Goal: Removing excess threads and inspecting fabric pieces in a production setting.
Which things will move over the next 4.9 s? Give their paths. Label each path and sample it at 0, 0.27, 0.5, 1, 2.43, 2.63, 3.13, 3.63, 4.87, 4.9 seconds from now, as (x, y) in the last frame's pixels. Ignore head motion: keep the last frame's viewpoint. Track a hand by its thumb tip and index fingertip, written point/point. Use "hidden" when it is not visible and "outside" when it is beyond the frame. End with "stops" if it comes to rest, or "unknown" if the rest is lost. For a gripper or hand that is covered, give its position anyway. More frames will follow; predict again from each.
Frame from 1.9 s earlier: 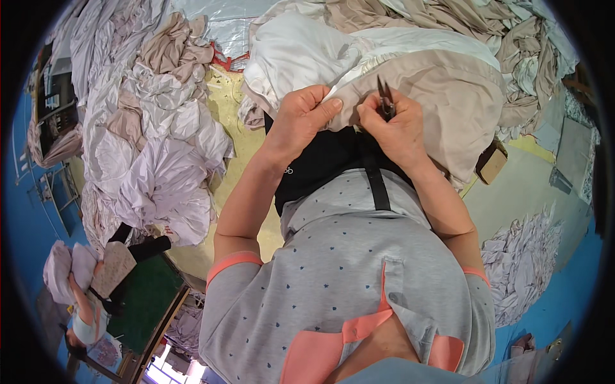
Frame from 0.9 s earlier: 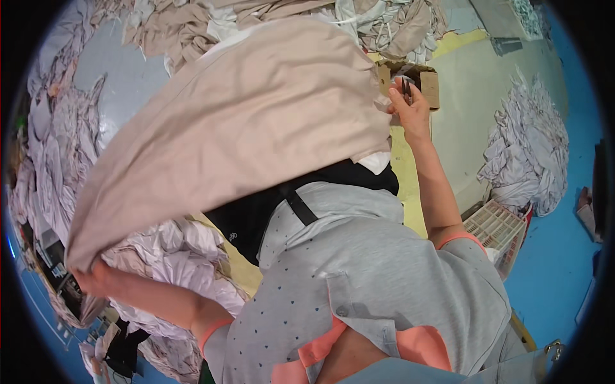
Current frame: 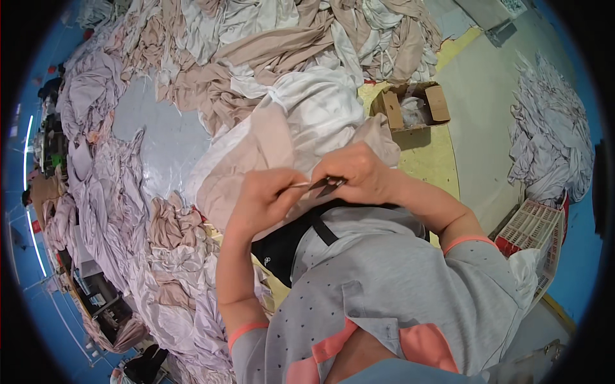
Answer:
beige and white fabric cover: (293, 139) (263, 165) (244, 178) (272, 169) (267, 147) (264, 145) (218, 179) (264, 168) stops
black thread snips: (327, 182) (355, 136) (360, 111) (404, 64) (375, 52) (360, 52) (330, 19) hidden (242, 176) (243, 177)
left hand: (286, 187)/(291, 175) (111, 253)/(112, 247) (123, 290)/(123, 288) (210, 264)/(209, 264) (237, 182)/(247, 181) (205, 208)/(210, 205) (146, 310)/(142, 296) (191, 253)/(196, 250) (244, 195)/(229, 188) (244, 196)/(229, 189)
right hand: (325, 185)/(320, 178) (348, 149)/(345, 137) (363, 118)/(353, 109) (392, 75)/(393, 72) (369, 63)/(363, 55) (352, 56)/(348, 50) (335, 21)/(329, 11) outside (247, 174)/(237, 169) (246, 177)/(237, 173)

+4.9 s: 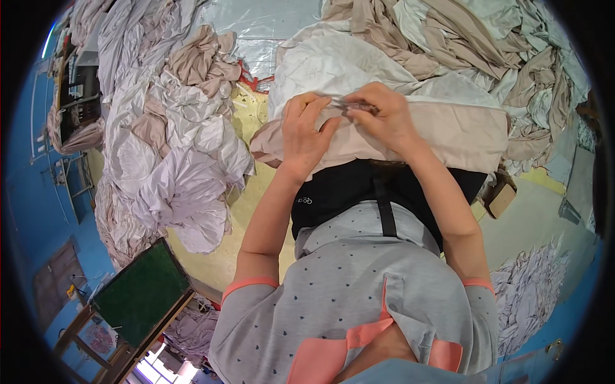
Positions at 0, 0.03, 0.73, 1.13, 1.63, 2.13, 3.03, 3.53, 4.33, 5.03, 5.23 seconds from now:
beige and white fabric cover: (380, 115) (379, 117) (387, 106) (405, 110) (395, 117) (398, 120) (406, 117) (409, 107) stops
black thread snips: (357, 107) (355, 107) (521, 132) (520, 196) (443, 111) (449, 111) (510, 194) (502, 124) (509, 129) (505, 119) (507, 115)
left hand: (334, 121)/(328, 101) (334, 121)/(327, 102) (329, 121)/(324, 104) (332, 112)/(331, 102) (413, 113)/(412, 109) (413, 115)/(415, 110) (444, 110)/(440, 108) (484, 112)/(481, 108) (483, 115)/(483, 110) stops
right hand: (363, 110)/(359, 96) (357, 110)/(354, 98) (495, 121)/(494, 125) (517, 186)/(522, 185) (440, 112)/(441, 103) (435, 111)/(438, 109) (506, 187)/(519, 183) (494, 121)/(497, 112) (507, 124)/(512, 123) (491, 115)/(492, 113) (492, 113)/(490, 115)

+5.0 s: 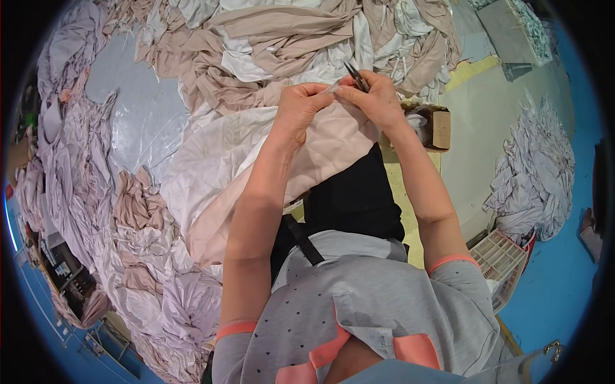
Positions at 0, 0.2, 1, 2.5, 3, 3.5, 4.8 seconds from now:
black thread snips: (357, 79) (355, 74) (354, 80) (339, 95) (351, 81) (428, 96) (382, 92)
left hand: (334, 97)/(335, 91) (334, 97)/(336, 93) (331, 97)/(331, 95) (325, 97)/(328, 95) (325, 99)/(327, 97) (321, 101)/(323, 100) (275, 133)/(279, 136)
right hand: (340, 91)/(343, 86) (337, 89)/(341, 90) (342, 84)/(345, 86) (344, 100)/(340, 88) (344, 89)/(344, 78) (417, 94)/(418, 89) (378, 96)/(380, 93)

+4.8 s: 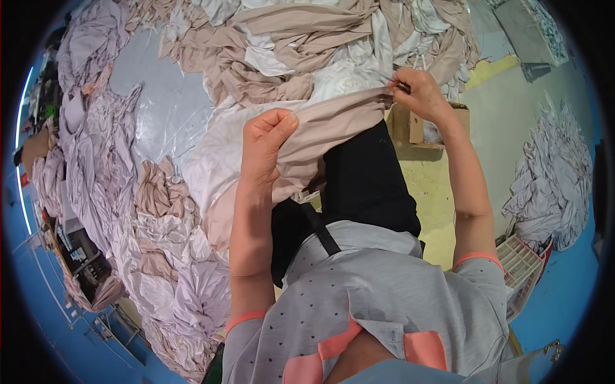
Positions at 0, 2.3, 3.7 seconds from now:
beige and white fabric cover: (293, 139) (283, 175) (314, 117)
left hand: (296, 119)/(299, 122) (72, 312)/(60, 300) (214, 204)/(195, 202)
right hand: (396, 89)/(398, 86) (535, 20)/(538, 32) outside

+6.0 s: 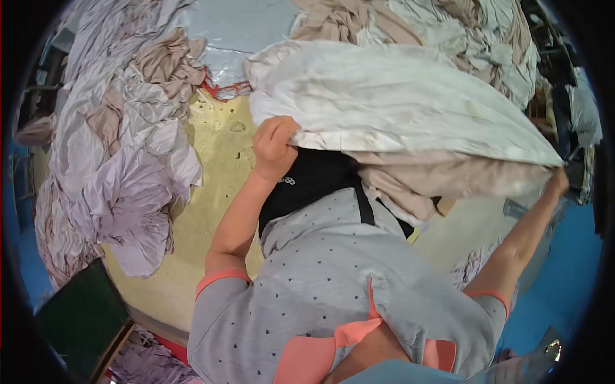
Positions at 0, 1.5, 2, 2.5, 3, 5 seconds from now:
beige and white fabric cover: (399, 120) (361, 114) (354, 116) (360, 115) (365, 115) (376, 124)
black thread snips: hidden (434, 108) (427, 113) (426, 118) (422, 119) (518, 206)
left hand: (274, 139)/(281, 131) (257, 93)/(262, 99) (284, 92)/(280, 87) (304, 91)/(299, 86) (336, 115)/(344, 111) (301, 122)/(301, 124)
right hand: (542, 152)/(544, 153) (419, 110)/(419, 114) (415, 112)/(414, 114) (415, 114)/(415, 116) (412, 117)/(414, 117) (502, 196)/(501, 198)

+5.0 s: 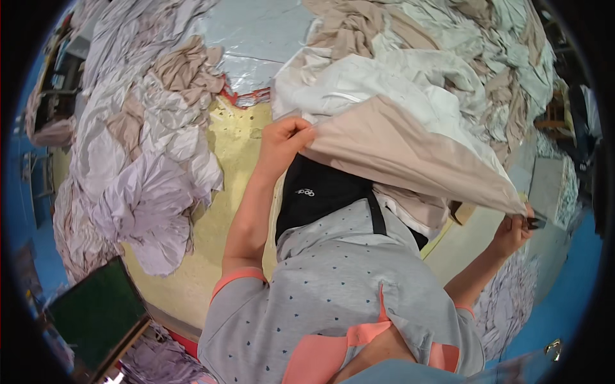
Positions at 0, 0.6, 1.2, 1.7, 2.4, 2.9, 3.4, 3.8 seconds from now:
beige and white fabric cover: (394, 134) (387, 131) (378, 131) (381, 133) (375, 132) (377, 133) (385, 133) (391, 135)
black thread snips: (533, 223) (364, 134) (420, 103) (373, 125) (415, 93) (405, 95) (504, 186) (489, 173)
left hand: (318, 131)/(318, 133) (331, 142)/(331, 145) (324, 140)/(326, 144) (322, 146)/(322, 148) (324, 148)/(323, 151) (325, 150)/(323, 150) (331, 141)/(326, 133) (364, 116)/(357, 103)
right hand: (519, 211)/(517, 213) (361, 136)/(359, 123) (397, 104)/(397, 105) (363, 123)/(368, 128) (390, 98)/(390, 102) (393, 98)/(394, 105) (494, 181)/(493, 186) (483, 168)/(490, 160)

